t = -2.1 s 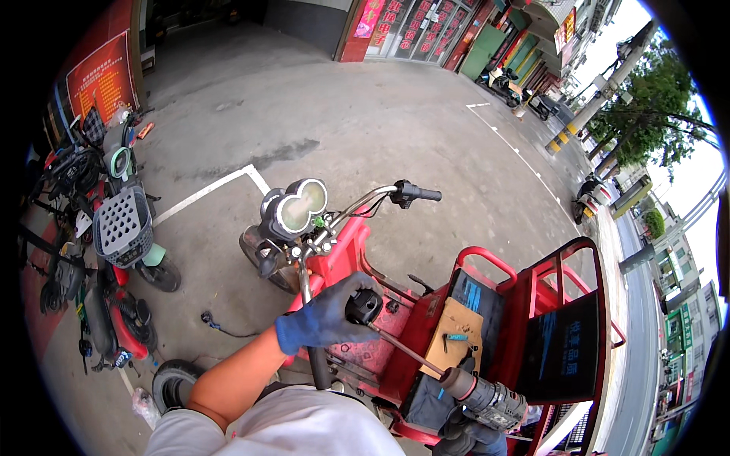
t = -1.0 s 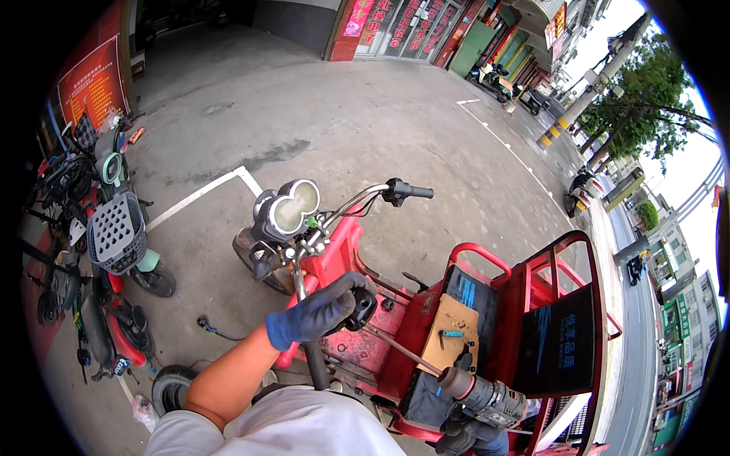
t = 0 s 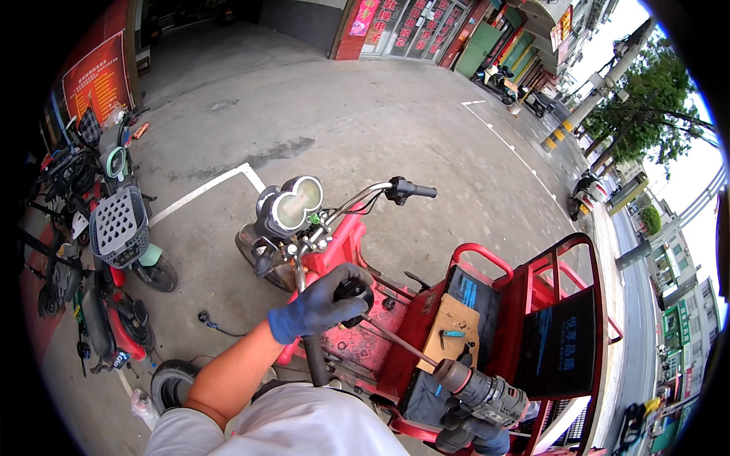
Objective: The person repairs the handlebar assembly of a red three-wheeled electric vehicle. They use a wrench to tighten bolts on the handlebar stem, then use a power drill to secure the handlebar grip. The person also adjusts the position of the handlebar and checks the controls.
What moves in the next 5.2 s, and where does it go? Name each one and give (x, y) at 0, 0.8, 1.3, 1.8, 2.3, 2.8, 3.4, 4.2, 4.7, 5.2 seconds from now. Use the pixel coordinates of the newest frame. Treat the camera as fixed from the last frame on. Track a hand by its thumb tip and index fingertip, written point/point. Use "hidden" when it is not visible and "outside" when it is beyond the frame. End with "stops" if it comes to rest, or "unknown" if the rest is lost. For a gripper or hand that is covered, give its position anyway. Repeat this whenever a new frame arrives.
cordless power drill with long bit: (481, 391) (474, 397) (473, 393) (477, 395) (471, 397) (478, 397) (477, 398) (499, 403) (464, 379) (448, 390)
black handlebar switch housing with cable: (354, 300) (343, 288) (346, 292) (360, 293) (359, 293) (363, 292) (359, 294) (388, 305) (426, 335) (434, 347)
left hand: (364, 307)/(369, 285) (340, 274)/(353, 260) (349, 281)/(358, 268) (372, 299)/(375, 283) (372, 296)/(373, 281) (373, 292)/(378, 281) (372, 295)/(374, 283) (385, 284)/(397, 289) (405, 310)/(417, 317) (421, 335)/(428, 337)
right hand: (467, 427)/(456, 400) (456, 427)/(452, 398) (458, 423)/(459, 393) (465, 421)/(472, 393) (459, 423)/(463, 399) (460, 433)/(467, 401) (462, 429)/(472, 403) (484, 424)/(495, 405) (458, 397)/(474, 384) (443, 380)/(452, 372)

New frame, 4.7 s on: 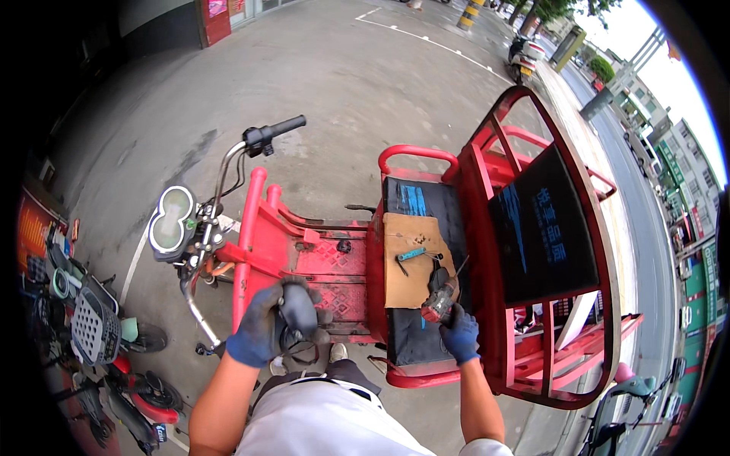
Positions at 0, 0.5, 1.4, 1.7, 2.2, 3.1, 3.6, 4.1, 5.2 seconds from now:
cordless power drill with long bit: (440, 303) (433, 316) stops
black handlebar switch housing with cable: (299, 310) (354, 302) (495, 248) (450, 257) stops
teal folding hex key set: (411, 254) (411, 254) (411, 254) (411, 254) (411, 254) (403, 258) (350, 243) (194, 379) (188, 378)
left hand: (274, 285)/(302, 283) (336, 291)/(351, 287) (359, 308)/(365, 307) (319, 352)/(321, 348) (303, 352)/(303, 345) (304, 353)/(304, 346) (265, 331)/(267, 317) (208, 342)/(230, 337) (210, 359)/(217, 353)
right hand: (442, 326)/(454, 305) (409, 319)/(419, 303) (479, 248)/(493, 250) (444, 263)/(460, 257) (445, 262)/(451, 254) (413, 261)/(409, 253) (365, 255)/(361, 242) (250, 365)/(229, 349) (216, 388)/(218, 359)

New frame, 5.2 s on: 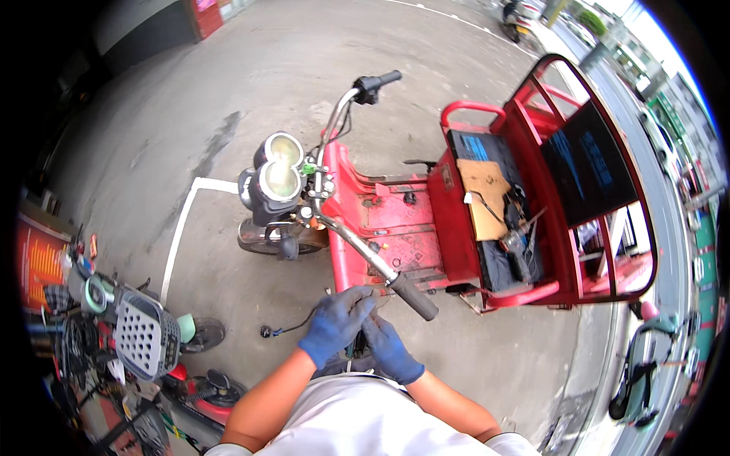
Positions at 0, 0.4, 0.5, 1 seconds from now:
teal folding hex key set: (364, 328) (344, 336) stops
left hand: (371, 303)/(370, 296) (384, 297)/(384, 292) stops
right hand: (352, 346)/(350, 313) (359, 325)/(355, 314) (356, 325)/(355, 310) (368, 311)/(349, 310)

